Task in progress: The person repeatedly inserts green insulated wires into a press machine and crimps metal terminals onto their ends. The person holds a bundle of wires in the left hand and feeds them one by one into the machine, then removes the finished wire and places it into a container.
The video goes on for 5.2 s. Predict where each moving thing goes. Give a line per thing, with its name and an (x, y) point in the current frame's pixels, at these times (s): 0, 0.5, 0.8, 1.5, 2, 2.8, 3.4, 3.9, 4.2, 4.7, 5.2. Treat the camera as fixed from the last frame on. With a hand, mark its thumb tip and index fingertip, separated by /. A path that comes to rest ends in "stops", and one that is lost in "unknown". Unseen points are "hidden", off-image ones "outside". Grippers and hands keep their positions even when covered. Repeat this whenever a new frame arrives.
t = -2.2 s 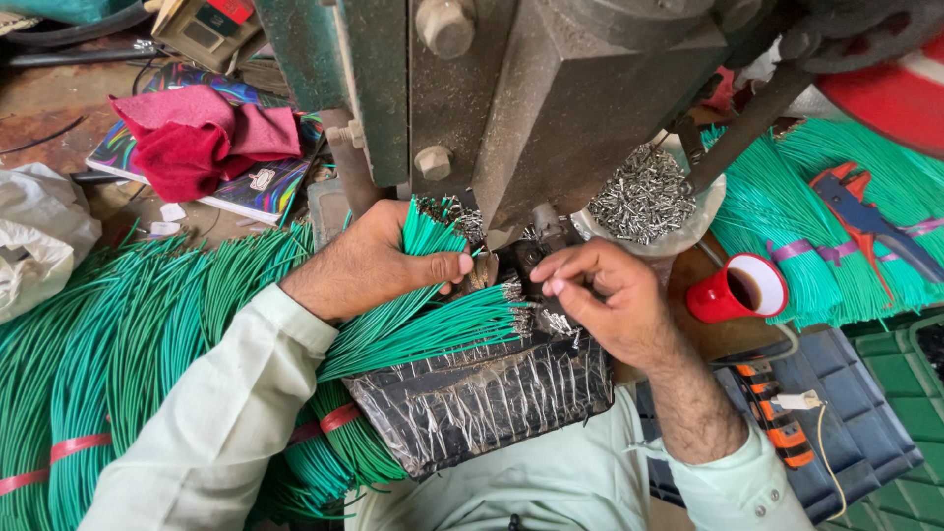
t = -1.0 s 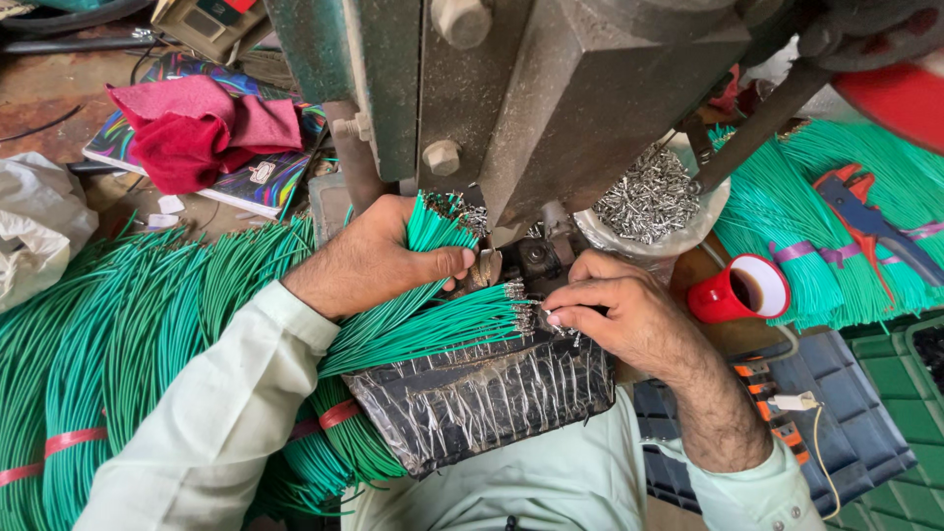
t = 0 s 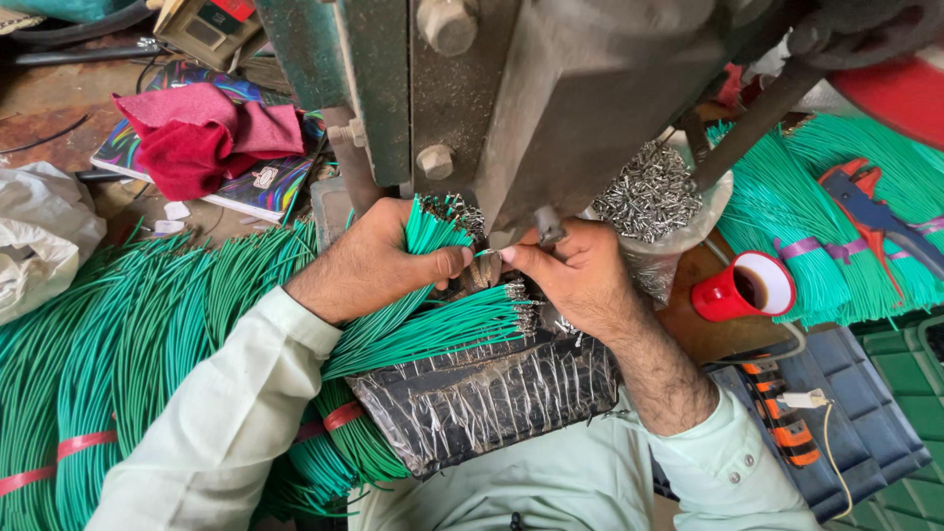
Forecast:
right hand: (511, 254)/(515, 257) (565, 322)/(563, 310) (553, 259)/(544, 248) (516, 264)/(510, 253) (555, 286)/(551, 278) (520, 266)/(510, 257) (561, 283)/(555, 273) (509, 250)/(505, 244) (513, 257)/(505, 249) (557, 308)/(562, 304) (508, 252)/(506, 248)

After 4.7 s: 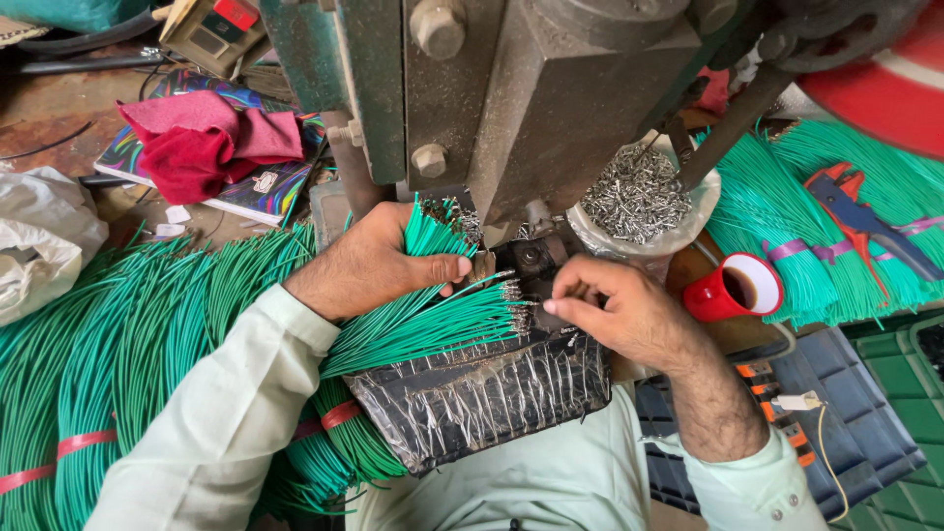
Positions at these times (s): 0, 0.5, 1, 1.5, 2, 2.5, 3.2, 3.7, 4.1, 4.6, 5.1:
handful of small metal terminals: hidden hidden hidden hidden hidden hidden hidden hidden (619, 221) (560, 320) (550, 319)
right hand: (553, 308)/(557, 303) (504, 252)/(502, 249) (531, 286)/(521, 276) (548, 261)/(540, 255) (504, 252)/(504, 251) (576, 343)/(568, 327) (503, 252)/(500, 245) (517, 272)/(507, 259) (627, 218)/(617, 204) (575, 323)/(561, 311) (540, 252)/(536, 246)

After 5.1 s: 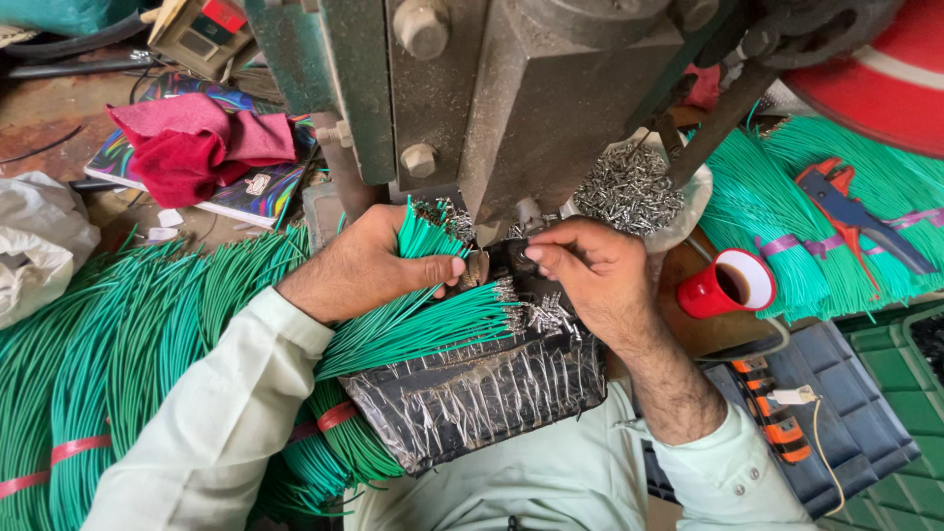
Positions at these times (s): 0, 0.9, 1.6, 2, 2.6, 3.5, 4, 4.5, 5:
right hand: (536, 252)/(532, 246) (503, 258)/(499, 251) (533, 256)/(521, 245) (500, 252)/(495, 245) (545, 311)/(539, 299) (502, 254)/(504, 253) (549, 302)/(543, 291) (515, 251)/(507, 243) (503, 256)/(497, 249)

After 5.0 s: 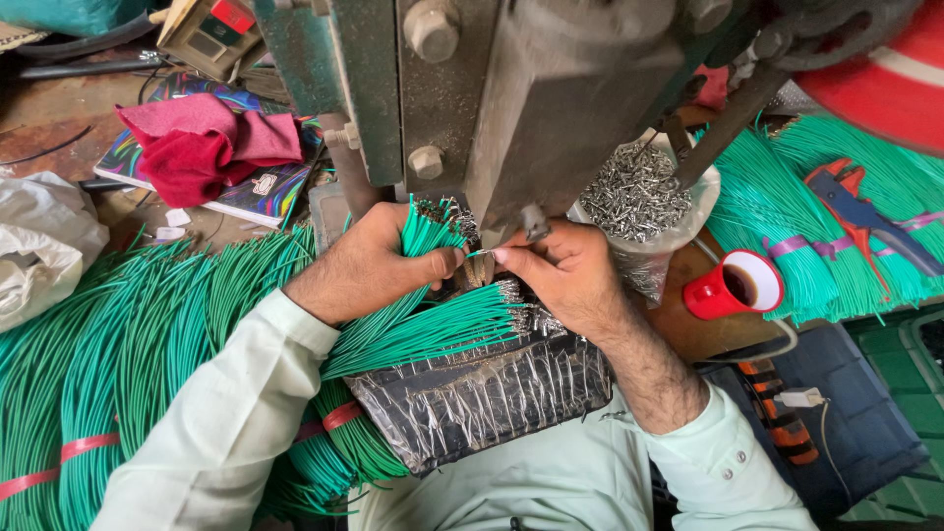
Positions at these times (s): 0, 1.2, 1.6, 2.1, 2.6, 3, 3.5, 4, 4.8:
right hand: (506, 256)/(501, 249) (503, 253)/(499, 247) (502, 255)/(498, 249) (568, 301)/(559, 293) (509, 250)/(502, 245) (507, 254)/(505, 249) (567, 314)/(566, 301) (529, 256)/(520, 244) (549, 286)/(538, 275)

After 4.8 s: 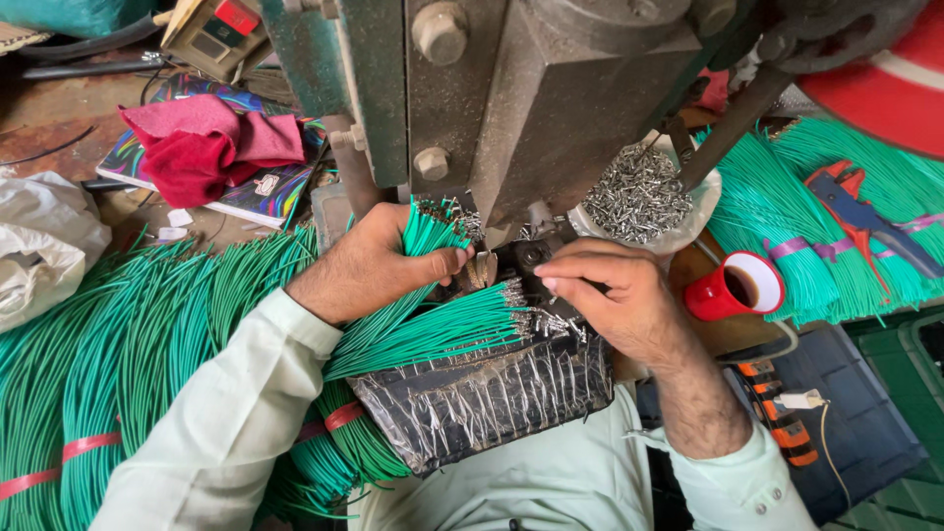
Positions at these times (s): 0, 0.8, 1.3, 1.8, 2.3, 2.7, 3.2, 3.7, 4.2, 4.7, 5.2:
right hand: (550, 287)/(540, 275) (507, 254)/(503, 249) (536, 294)/(531, 280) (547, 258)/(534, 249) (506, 255)/(507, 253) (551, 286)/(541, 274) (539, 257)/(526, 249) (505, 255)/(503, 251) (563, 314)/(557, 295) (550, 260)/(540, 254) (510, 253)/(506, 251)

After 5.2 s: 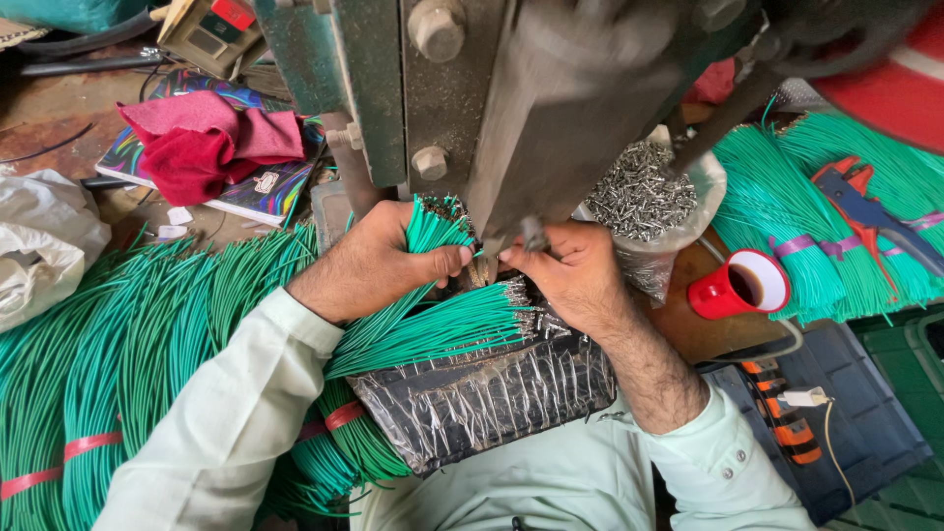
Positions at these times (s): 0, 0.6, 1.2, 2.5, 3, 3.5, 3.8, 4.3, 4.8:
right hand: (509, 249)/(506, 247) (547, 324)/(548, 307) (510, 254)/(506, 247) (516, 250)/(510, 241) (514, 263)/(506, 252) (552, 284)/(547, 279) (523, 252)/(515, 242) (508, 250)/(505, 244) (559, 312)/(558, 300)

